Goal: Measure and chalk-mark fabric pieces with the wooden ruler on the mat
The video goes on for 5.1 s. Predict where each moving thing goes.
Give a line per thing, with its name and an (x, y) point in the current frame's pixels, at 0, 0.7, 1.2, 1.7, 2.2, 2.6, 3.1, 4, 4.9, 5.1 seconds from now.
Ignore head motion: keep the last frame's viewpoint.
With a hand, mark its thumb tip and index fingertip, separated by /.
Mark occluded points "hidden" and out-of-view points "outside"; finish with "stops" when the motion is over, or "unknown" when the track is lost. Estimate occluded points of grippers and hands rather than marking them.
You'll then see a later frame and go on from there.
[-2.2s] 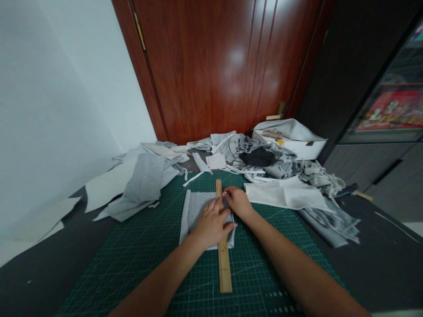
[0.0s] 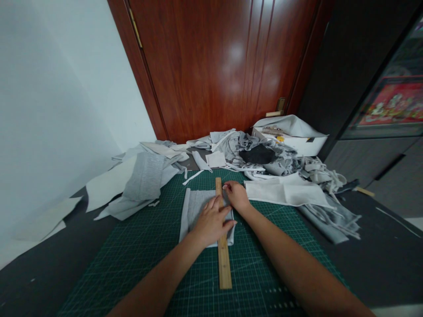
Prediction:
pink tailor's chalk: (225, 188) (224, 188) (224, 191) (224, 193) (224, 195) (224, 196) (224, 197) (225, 199) stops
left hand: (235, 222)/(231, 209) (234, 222)/(231, 209) (234, 223)/(231, 210) (234, 223)/(231, 212) (234, 223)/(230, 212) (234, 223)/(230, 212) (234, 223)/(231, 213) (231, 223)/(233, 210) (229, 231)/(228, 210) (229, 232)/(228, 211)
right hand: (227, 186)/(224, 185) (226, 187)/(223, 187) (225, 190)/(222, 189) (225, 192)/(223, 192) (225, 195)/(223, 195) (225, 196)/(223, 196) (225, 196)/(223, 197) (226, 199)/(223, 199) stops

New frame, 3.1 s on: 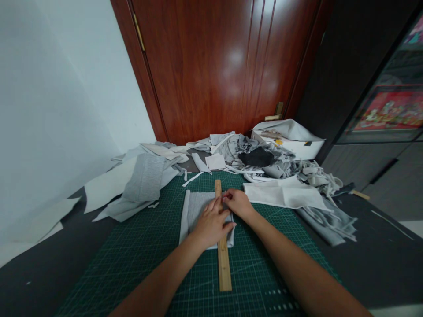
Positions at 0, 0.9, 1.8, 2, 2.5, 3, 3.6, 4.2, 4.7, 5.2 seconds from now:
pink tailor's chalk: (223, 199) (225, 201) (225, 201) (225, 203) (224, 203) (225, 205) (225, 206) (225, 212) stops
left hand: (234, 225)/(230, 215) (231, 225)/(233, 212) (229, 233)/(228, 212) (229, 234)/(228, 213) (227, 235)/(234, 223) (227, 235)/(235, 224) (226, 236)/(235, 225) (226, 236)/(234, 225) (227, 233)/(230, 220) (224, 234)/(229, 216)
right hand: (225, 198)/(223, 199) (226, 201)/(223, 201) (226, 200)/(224, 200) (226, 202)/(224, 203) (226, 202)/(225, 202) (227, 204)/(225, 204) (227, 206)/(224, 207) (228, 211)/(225, 212) stops

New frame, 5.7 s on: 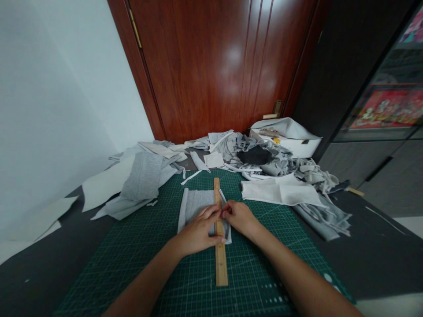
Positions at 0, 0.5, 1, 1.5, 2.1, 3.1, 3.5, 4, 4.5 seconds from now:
pink tailor's chalk: (224, 214) (225, 219) (227, 225) (227, 229) (226, 224) (227, 237) (227, 235) (227, 236) (228, 242)
left hand: (223, 242)/(227, 213) (224, 244)/(225, 213) (224, 244)/(225, 213) (224, 245)/(225, 213) (224, 246)/(226, 213) (226, 249)/(227, 213) stops
right hand: (227, 212)/(223, 213) (226, 217)/(224, 218) (228, 224)/(224, 224) (228, 229)/(224, 229) (227, 223)/(224, 224) (230, 236)/(226, 238) (228, 230)/(224, 229) (229, 231)/(225, 229) (229, 242)/(226, 238)

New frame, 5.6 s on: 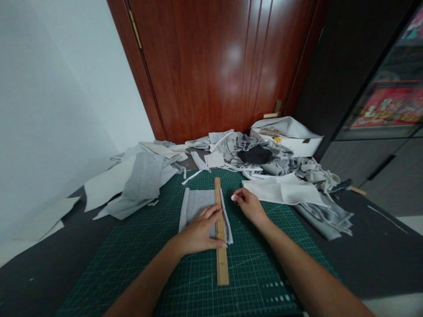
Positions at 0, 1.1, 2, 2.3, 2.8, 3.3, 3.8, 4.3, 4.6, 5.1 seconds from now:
wooden ruler: (220, 232) (220, 232) (220, 232) (227, 231) (228, 231) (240, 214) (240, 214) (236, 221) (230, 221) (227, 224)
left hand: (224, 249)/(226, 211) (224, 249)/(225, 210) (211, 221)/(219, 209) (218, 225)/(220, 209) (225, 229)/(220, 205) (224, 230)/(220, 207) (224, 232)/(221, 208) (225, 236)/(231, 221) (226, 237)/(228, 220) (216, 226)/(225, 211)
right hand: (234, 196)/(234, 197) (229, 210)/(225, 210) (230, 209)/(227, 210) (225, 209)/(227, 210) (222, 214)/(226, 207) (236, 208)/(234, 200) (237, 208)/(233, 200) (233, 205)/(230, 201) (230, 206)/(226, 203) (230, 213)/(223, 209)

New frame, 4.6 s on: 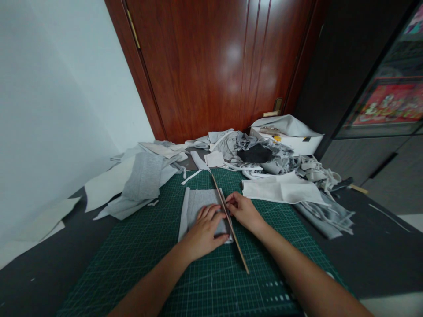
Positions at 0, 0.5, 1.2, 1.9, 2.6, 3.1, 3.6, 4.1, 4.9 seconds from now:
wooden ruler: (229, 221) (227, 224) (224, 226) (218, 229) (220, 228) stops
pink tailor's chalk: hidden (235, 196) (235, 196) (235, 196) (235, 196) (231, 197) (227, 200) stops
left hand: (226, 237)/(228, 220) (215, 226)/(224, 210) (224, 228)/(225, 212) (219, 224)/(221, 210) (221, 220)/(221, 206) stops
right hand: (230, 206)/(226, 203) (230, 212)/(222, 209) (232, 212)/(226, 211) (232, 212)/(228, 210) (230, 207)/(228, 208) (240, 197)/(234, 196) (235, 195)/(234, 194) (222, 202)/(222, 202) (226, 199)/(225, 199)

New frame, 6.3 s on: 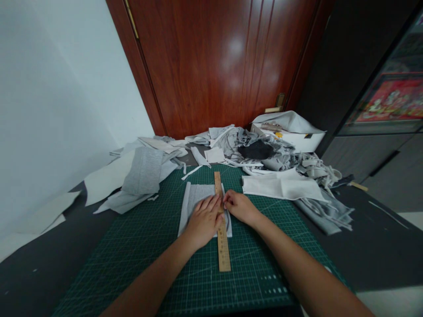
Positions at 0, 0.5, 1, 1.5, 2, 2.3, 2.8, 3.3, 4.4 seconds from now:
pink tailor's chalk: (225, 205) (225, 197) (223, 194) (222, 195) (219, 194) (219, 197) (225, 199) (225, 198) (226, 203)
right hand: (227, 203)/(224, 203) (227, 196)/(225, 192) (224, 192)/(222, 194) (223, 196)/(222, 195) (220, 196)/(220, 194) (221, 198)/(222, 197) (226, 198)/(225, 198) (226, 197)/(225, 197) (229, 202)/(227, 204)

